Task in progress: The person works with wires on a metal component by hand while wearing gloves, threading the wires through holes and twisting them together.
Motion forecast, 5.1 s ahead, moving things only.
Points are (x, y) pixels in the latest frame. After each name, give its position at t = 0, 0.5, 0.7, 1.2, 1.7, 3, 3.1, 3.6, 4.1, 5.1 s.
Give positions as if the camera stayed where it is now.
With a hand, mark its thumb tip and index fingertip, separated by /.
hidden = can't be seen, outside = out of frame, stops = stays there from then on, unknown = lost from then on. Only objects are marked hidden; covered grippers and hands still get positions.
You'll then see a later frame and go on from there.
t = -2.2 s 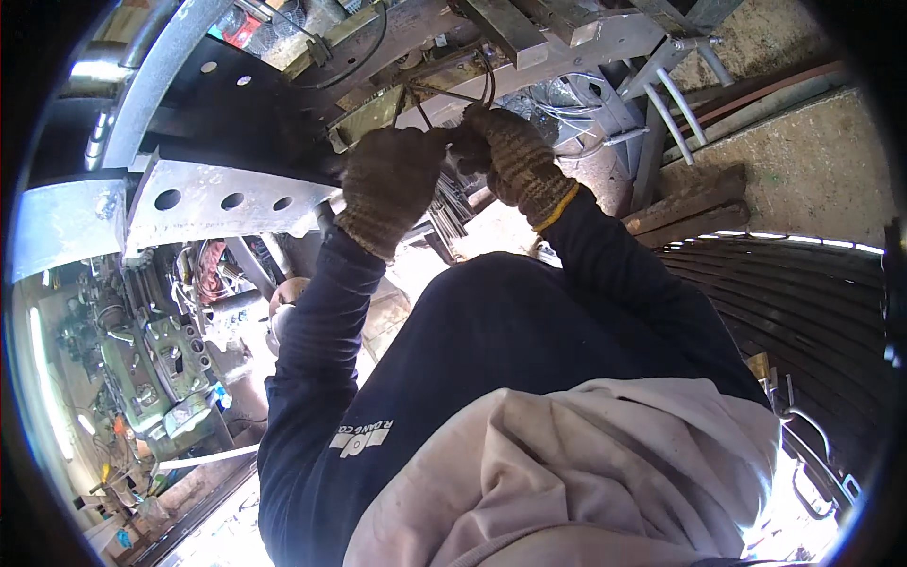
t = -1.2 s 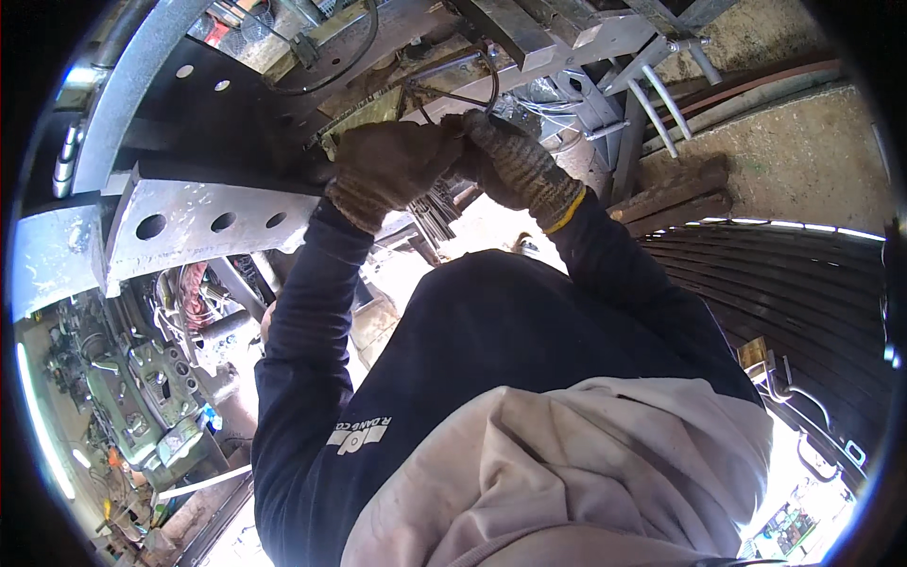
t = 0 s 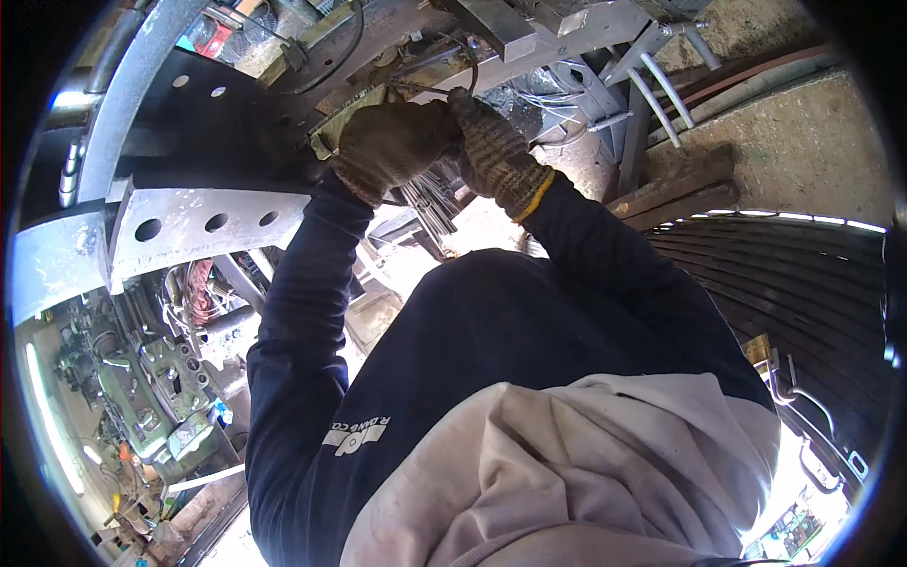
curved thin metal rod: (461, 99) (462, 113) (479, 140) (461, 106) (473, 80) (478, 88) (471, 123) (496, 121) (471, 106) (461, 117)
left hand: (456, 131)/(442, 127) (464, 132)/(432, 141) (468, 153)/(438, 151) (449, 127)/(435, 120) (471, 107)/(463, 102) (472, 116)/(454, 112) (462, 138)/(447, 131) (500, 172)/(486, 129) (463, 135)/(457, 117) (440, 129)/(430, 125)
right hand: (452, 100)/(439, 111) (478, 118)/(496, 72) (483, 144)/(475, 99) (520, 158)/(532, 124) (510, 134)/(506, 123) (479, 97)/(487, 67) (478, 119)/(484, 79) (511, 100)/(485, 105) (484, 83)/(475, 96) (469, 94)/(442, 109)

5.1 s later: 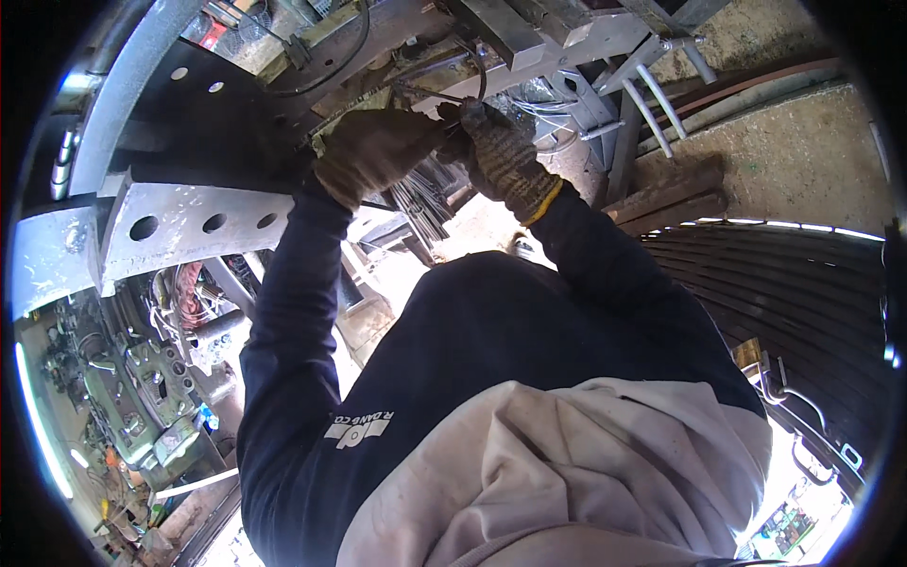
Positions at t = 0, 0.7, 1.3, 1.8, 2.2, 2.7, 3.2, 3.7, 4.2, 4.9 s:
curved thin metal rod: (459, 122) (477, 85) (472, 84) (466, 121) (311, 170) (263, 292) (247, 361) (249, 365) (300, 300) (480, 137)
left hand: (439, 134)/(428, 130) (467, 116)/(459, 111) (468, 129)/(465, 117) (416, 136)/(425, 139) (223, 290)/(300, 219) (310, 378)/(289, 352) (299, 412)/(284, 396) (296, 407)/(286, 381) (325, 379)/(312, 356) (471, 163)/(477, 146)
right hand: (467, 98)/(438, 113) (474, 90)/(451, 91) (465, 124)/(452, 102) (551, 81)/(521, 72) (448, 95)/(429, 92) (320, 225)/(294, 198) (281, 308)/(246, 302) (254, 363)/(246, 341) (335, 266)/(325, 253) (503, 92)/(484, 99)

